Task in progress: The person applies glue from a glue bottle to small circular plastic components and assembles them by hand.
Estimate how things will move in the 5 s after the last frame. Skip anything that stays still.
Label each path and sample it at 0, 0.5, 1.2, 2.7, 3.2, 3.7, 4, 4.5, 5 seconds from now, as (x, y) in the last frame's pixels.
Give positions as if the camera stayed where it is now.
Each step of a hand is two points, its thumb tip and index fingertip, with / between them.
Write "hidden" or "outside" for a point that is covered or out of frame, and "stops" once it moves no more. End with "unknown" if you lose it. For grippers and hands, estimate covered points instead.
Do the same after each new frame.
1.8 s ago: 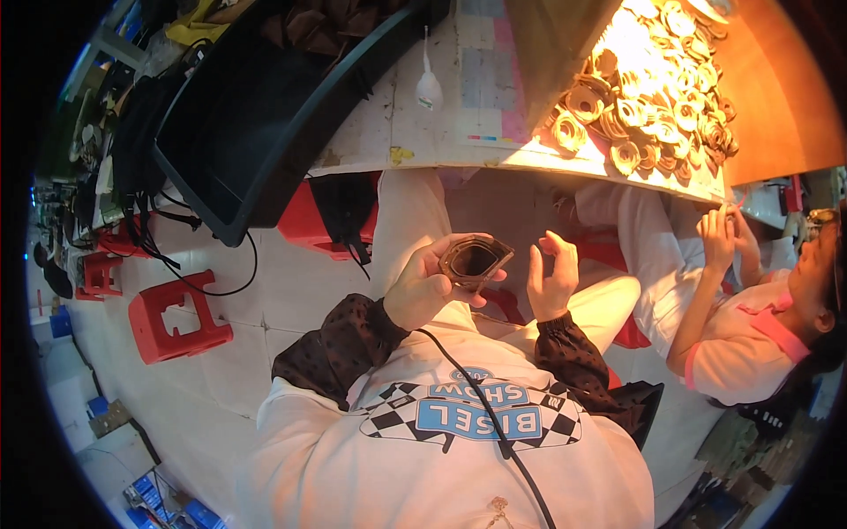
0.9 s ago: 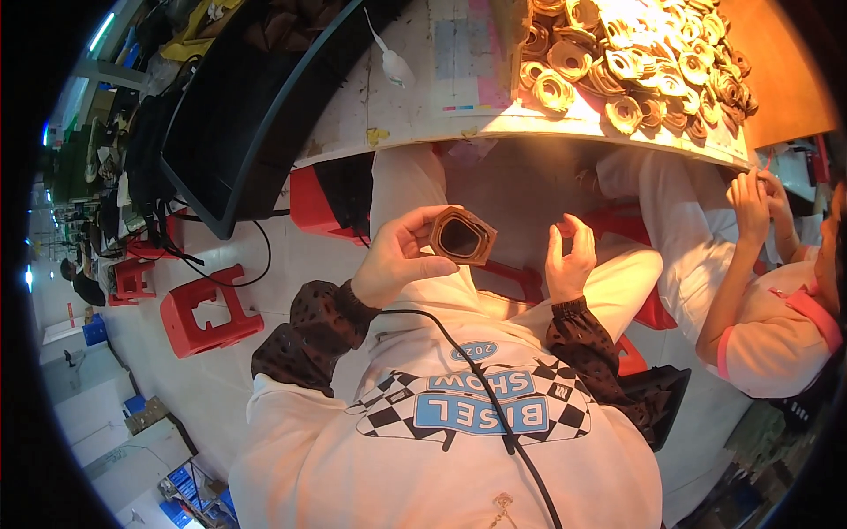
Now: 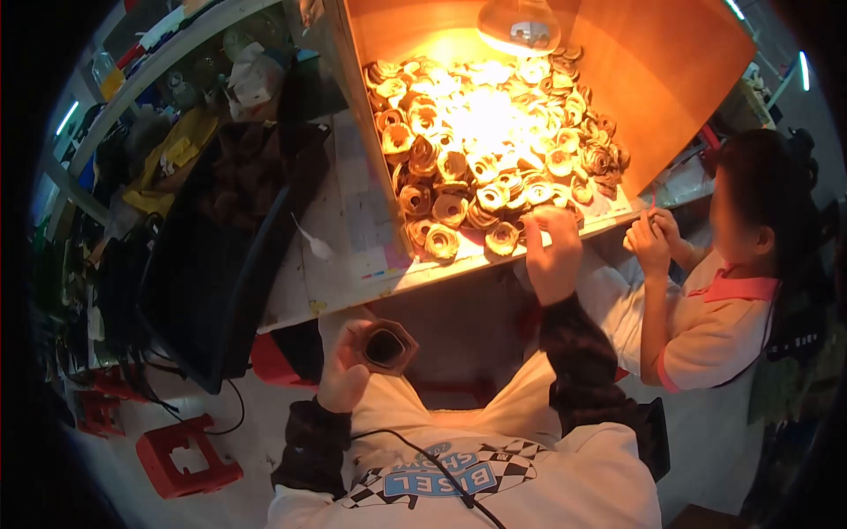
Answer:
brown hexagonal cone shell: (386, 346) (412, 357) (418, 360) (429, 372) (435, 377) (436, 380) stops
tan circular ring insert: hidden (518, 137) (466, 222) (445, 374) (436, 383) stops
left hand: (372, 375)/(373, 324) (376, 357)/(408, 341) (382, 363)/(413, 340) (414, 362)/(439, 356) (402, 356)/(447, 365) (405, 358)/(446, 369) (407, 359)/(446, 371) (410, 358)/(449, 370) (438, 377)/(449, 371)
right hand: (529, 220)/(534, 220) (519, 120)/(518, 112) (469, 225)/(465, 209) (464, 397)/(452, 381) (452, 402)/(445, 390) (451, 402)/(442, 389) (451, 405)/(443, 390) (452, 406)/(442, 391) (447, 412)/(438, 395)

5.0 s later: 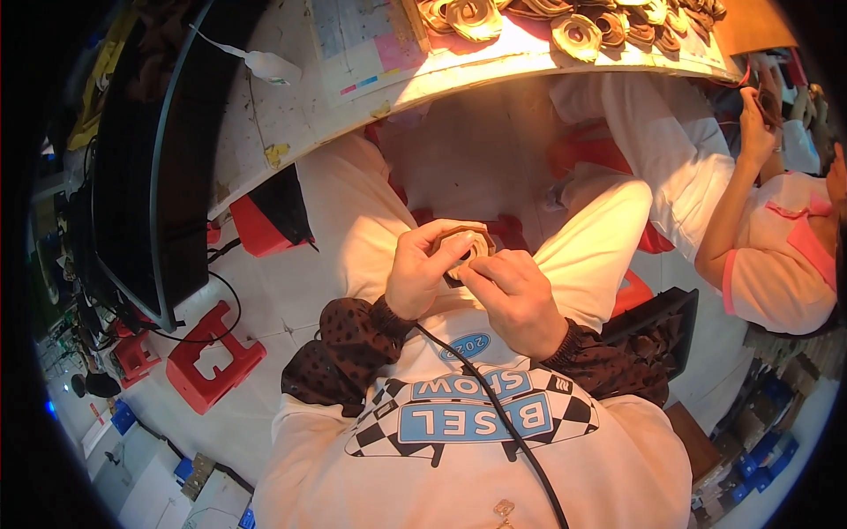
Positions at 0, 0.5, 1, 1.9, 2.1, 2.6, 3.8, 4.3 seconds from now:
brown hexagonal cone shell: (466, 250) (464, 257) (458, 253) (452, 245) (450, 243) (455, 256) (455, 236) (457, 240)
tan circular ring insert: (467, 251) (466, 264) (460, 261) (454, 248) (453, 245) (455, 259) (455, 237) (458, 241)
left hand: (467, 238)/(482, 228) (465, 245)/(481, 231) (464, 236)/(474, 217) (458, 225)/(467, 215) (453, 227)/(460, 221) (465, 240)/(471, 237) (445, 217)/(451, 202) (452, 227)/(457, 206)
right hand: (480, 292)/(468, 270) (492, 265)/(501, 248) (471, 242)/(483, 239) (453, 256)/(468, 243) (452, 261)/(459, 248) (467, 255)/(483, 266) (468, 239)/(486, 253) (463, 238)/(475, 244)

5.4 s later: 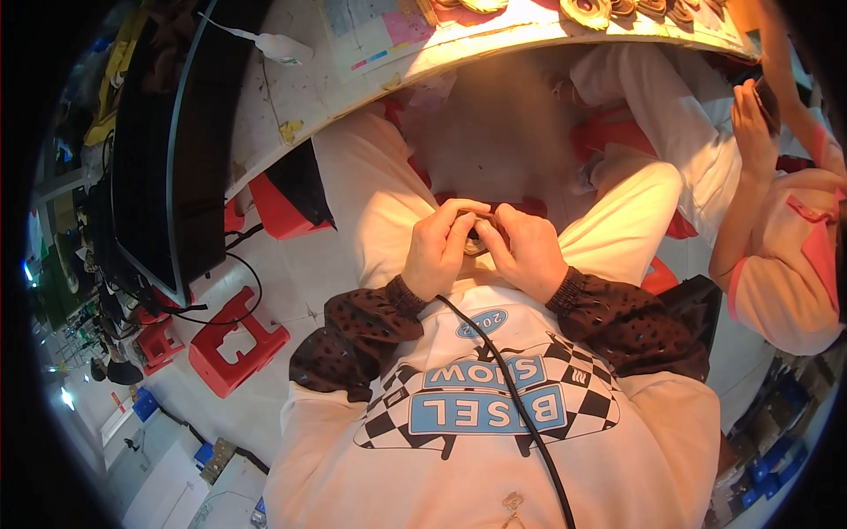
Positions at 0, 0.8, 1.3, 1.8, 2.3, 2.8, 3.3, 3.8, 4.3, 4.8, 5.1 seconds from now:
brown hexagonal cone shell: (474, 233) (463, 216) (476, 240) (469, 225) (481, 236) (475, 224) (471, 222) (472, 231) (645, 288) hidden hidden
tan circular ring insert: (474, 237) (463, 216) (476, 243) (469, 224) (479, 233) (474, 223) (470, 220) (471, 231) (647, 284) hidden hidden
left hand: (470, 220)/(481, 211) (434, 206)/(450, 190) (476, 218)/(482, 216) (435, 195)/(471, 196) (459, 199)/(497, 203) (437, 194)/(483, 198) (437, 190)/(479, 194) (487, 217)/(490, 207) (513, 193)/(531, 169) (503, 212)/(515, 198) (266, 270)/(288, 224)
right hand: (482, 229)/(495, 232) (477, 210)/(491, 211) (485, 225)/(502, 227) (483, 231)/(489, 217) (492, 224)/(505, 228) (484, 233)/(484, 228) (477, 236)/(491, 213) (487, 229)/(497, 225) (648, 294)/(650, 297) (642, 348)/(660, 357) (660, 258)/(664, 255)

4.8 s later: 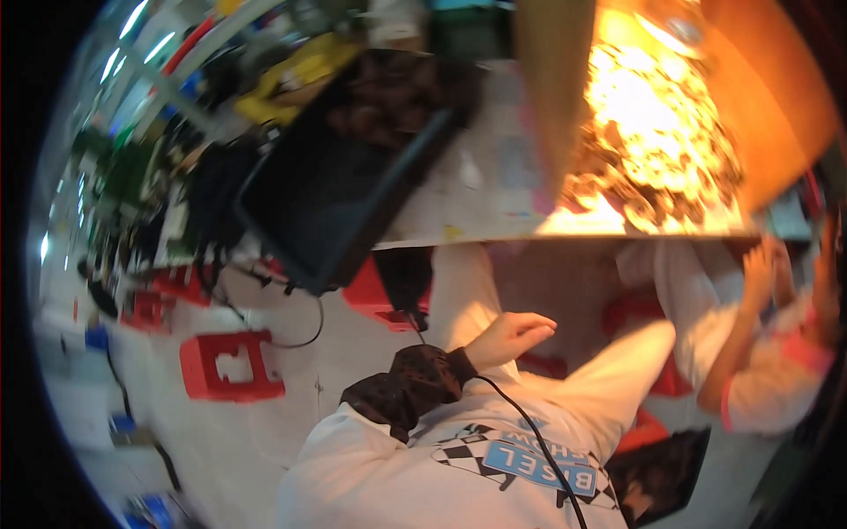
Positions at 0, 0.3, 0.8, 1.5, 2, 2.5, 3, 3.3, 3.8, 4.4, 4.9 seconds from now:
brown hexagonal cone shell: hidden hidden hidden (286, 139) (472, 311) (516, 334) (532, 329) (540, 330) (544, 330) (539, 342) (535, 348)
white glue bottle with long nozzle: (470, 172) (470, 172) hidden hidden (540, 243) (593, 329) (612, 339) (621, 339) (624, 338) (620, 338) (605, 330)
left hand: (558, 334)/(566, 329) (446, 298)/(466, 280) (356, 130)/(334, 114) (286, 153)/(294, 119) (449, 311)/(486, 259) (501, 296)/(541, 318) (508, 304)/(547, 311) (528, 351)/(546, 302) (530, 344)/(549, 309) (510, 331)/(550, 334) (510, 312)/(552, 337)
right hand: (628, 491)/(644, 500) (658, 397)/(661, 395) (469, 212)/(494, 177) (453, 194)/(465, 178) (533, 245)/(539, 236) (588, 335)/(587, 318) (609, 348)/(612, 337) (625, 346)/(621, 336) (630, 345)/(625, 338) (629, 337)/(621, 336) (610, 330)/(606, 330)

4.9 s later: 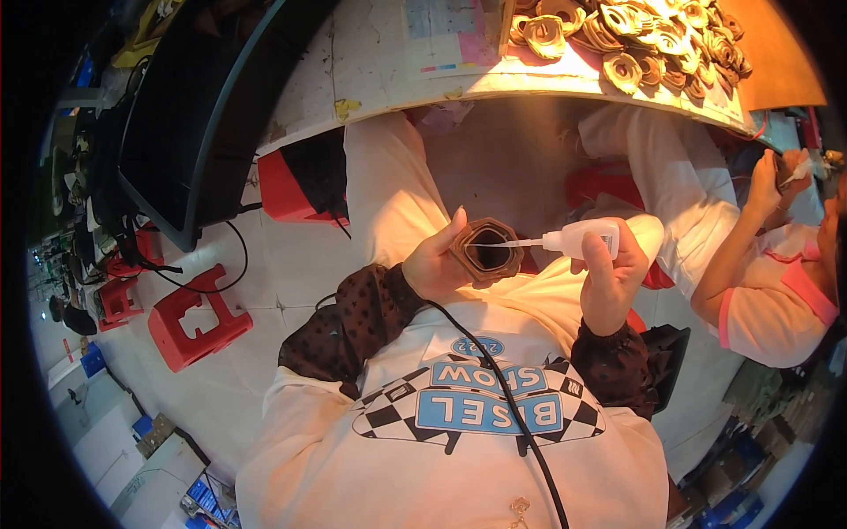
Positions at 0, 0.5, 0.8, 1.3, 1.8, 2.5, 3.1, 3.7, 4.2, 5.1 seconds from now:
brown hexagonal cone shell: (487, 250) (487, 248) (486, 249) (486, 247) (487, 246) (476, 249) (441, 241) (420, 227) (385, 217) (426, 152)
white glue bottle with long nozzle: (582, 239) (577, 236) (575, 234) (574, 233) (573, 232) (574, 214) (564, 216) (564, 217) (557, 212) (577, 188)
left hand: (451, 204)/(509, 235) (453, 203)/(510, 236) (453, 204)/(511, 240) (452, 203)/(510, 236) (452, 203)/(509, 230) (430, 213)/(487, 231) (407, 206)/(447, 221) (399, 209)/(407, 218) (377, 232)/(369, 192) (412, 212)/(406, 101)

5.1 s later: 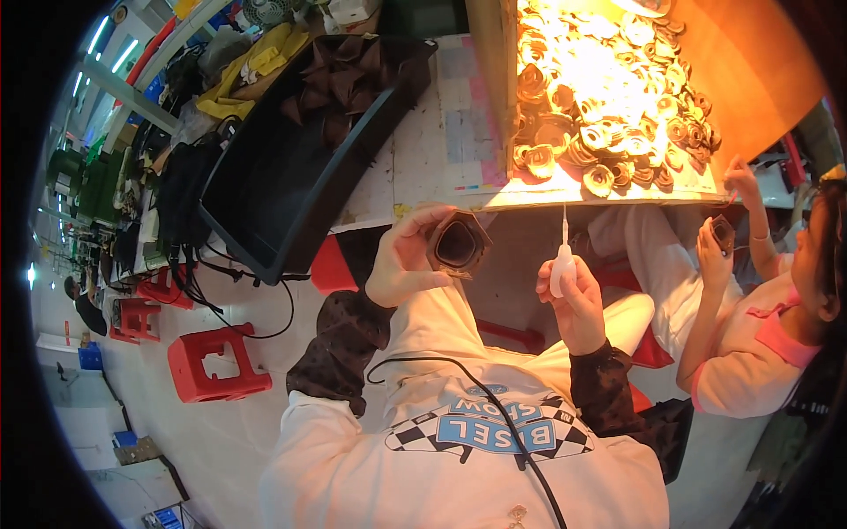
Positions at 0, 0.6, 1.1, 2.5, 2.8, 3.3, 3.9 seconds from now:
brown hexagonal cone shell: (458, 243) (376, 215) (294, 204) (216, 162) (223, 174) (223, 169) (215, 167)
white glue bottle with long nozzle: (562, 271) (481, 214) (453, 137) hidden hidden hidden hidden
yellow cloth: (254, 69) (254, 69) (254, 69) (254, 69) (254, 69) (244, 89) (218, 114)
left hand: (447, 281)/(447, 209) (388, 258)/(357, 193) (316, 237)/(273, 189) (232, 175)/(205, 165) (236, 188)/(212, 175) (235, 185)/(212, 172) (221, 179)/(210, 163)
right hand: (563, 272)/(551, 267) (468, 222)/(477, 220) (441, 145)/(462, 143) (276, 64)/(274, 60) (271, 86)/(267, 83) (266, 101)/(267, 96) (213, 113)/(211, 109)

